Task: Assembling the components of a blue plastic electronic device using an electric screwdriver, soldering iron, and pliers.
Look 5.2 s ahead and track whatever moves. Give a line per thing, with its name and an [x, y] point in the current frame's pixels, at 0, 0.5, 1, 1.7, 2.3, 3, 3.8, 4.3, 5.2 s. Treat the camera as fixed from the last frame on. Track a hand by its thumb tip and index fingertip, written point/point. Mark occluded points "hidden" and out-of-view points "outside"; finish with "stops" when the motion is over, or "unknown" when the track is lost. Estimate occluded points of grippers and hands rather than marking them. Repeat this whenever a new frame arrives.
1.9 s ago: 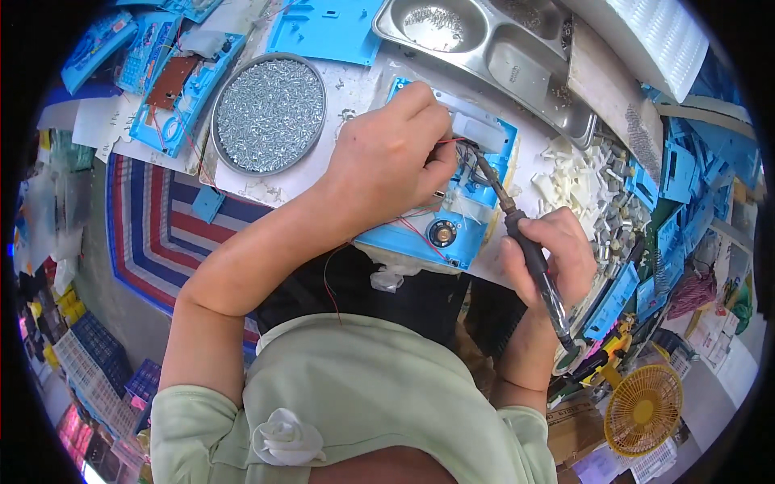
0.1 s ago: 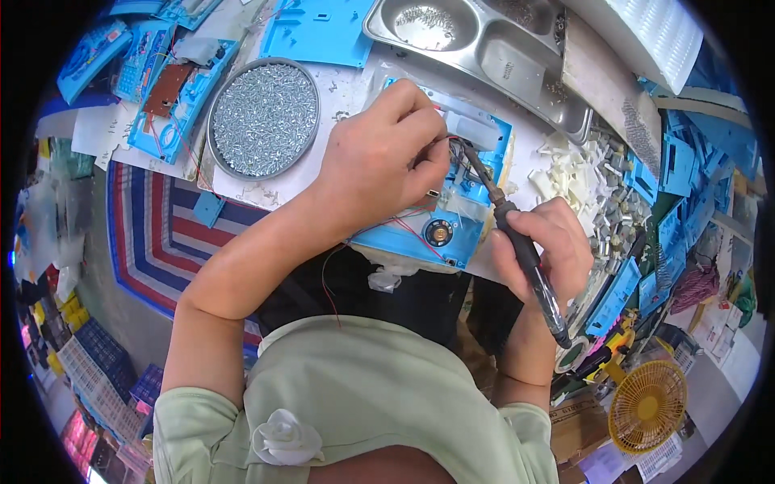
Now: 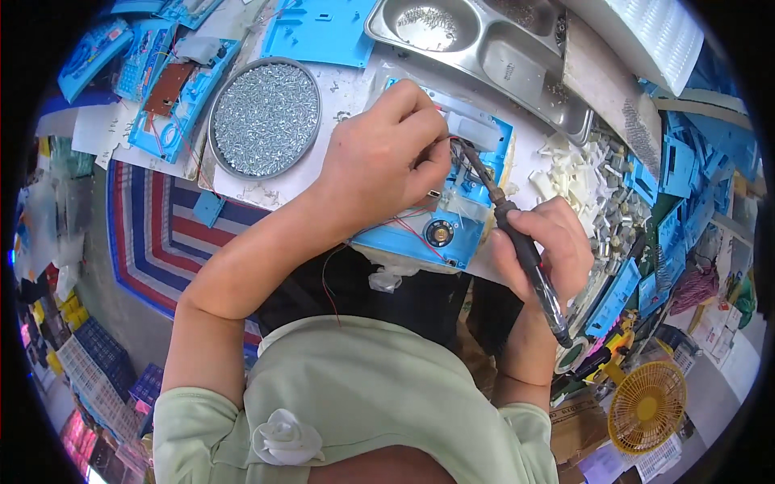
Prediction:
black-handled soldering iron: [518, 236] [521, 237] [524, 247] [528, 247] [560, 266] [528, 289] [529, 294] [537, 297] [527, 290]
left hand: [440, 147]/[439, 140] [443, 141]/[436, 136] [440, 144]/[436, 139] [442, 146]/[439, 135] [451, 203]/[459, 192] [436, 220]/[442, 211] [433, 218]/[442, 211] [426, 221]/[438, 213] [419, 233]/[431, 218]
right hand: [489, 226]/[514, 210] [493, 227]/[519, 210] [497, 237]/[524, 222] [503, 240]/[532, 222] [525, 269]/[556, 251] [499, 290]/[516, 272] [501, 296]/[522, 275] [509, 299]/[531, 279] [498, 292]/[515, 269]

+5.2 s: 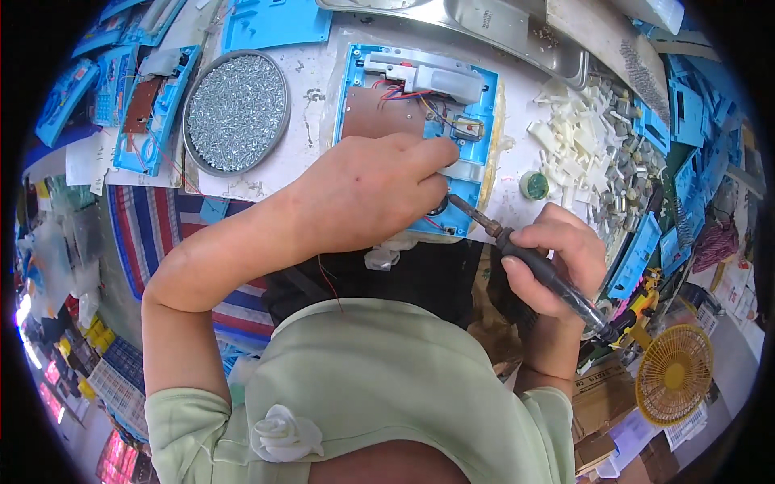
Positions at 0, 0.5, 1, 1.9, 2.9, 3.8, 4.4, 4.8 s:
black-handled soldering iron: [528, 258] [552, 269] [680, 336] [698, 247] stops
blue plastic back cover: hidden hidden [695, 69] [695, 69] [695, 69] [682, 103] hidden hidden
left hand: [412, 204]/[422, 185] [412, 200]/[418, 186] [403, 190]/[422, 177] [409, 171]/[438, 150] [419, 144]/[443, 116] [418, 158]/[450, 121] [430, 153]/[457, 115] [411, 70]/[411, 10]
right hand: [505, 259]/[521, 232] [532, 270]/[553, 245] [687, 327]/[690, 322] [479, 134]/[499, 138] [463, 141]/[492, 129] [683, 110]/[696, 109] unknown

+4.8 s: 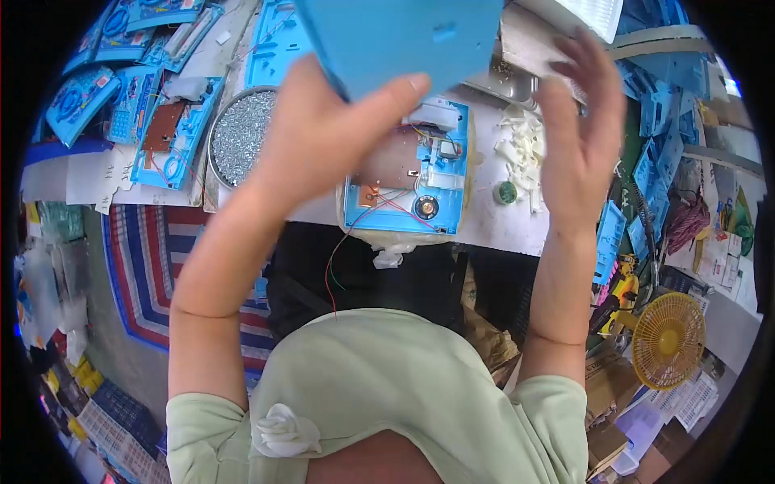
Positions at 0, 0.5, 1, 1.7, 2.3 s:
blue plastic back cover: [406, 27] [445, 71] [542, 161] [428, 146] [410, 144]
left hand: [417, 105]/[412, 64] [421, 90]/[391, 16] [396, 132]/[397, 118] [380, 166]/[379, 109] [361, 197]/[356, 149]
right hand: [549, 75]/[585, 30] [517, 134]/[544, 84] [572, 231]/[577, 193] [459, 201]/[479, 162] [456, 211]/[459, 167]

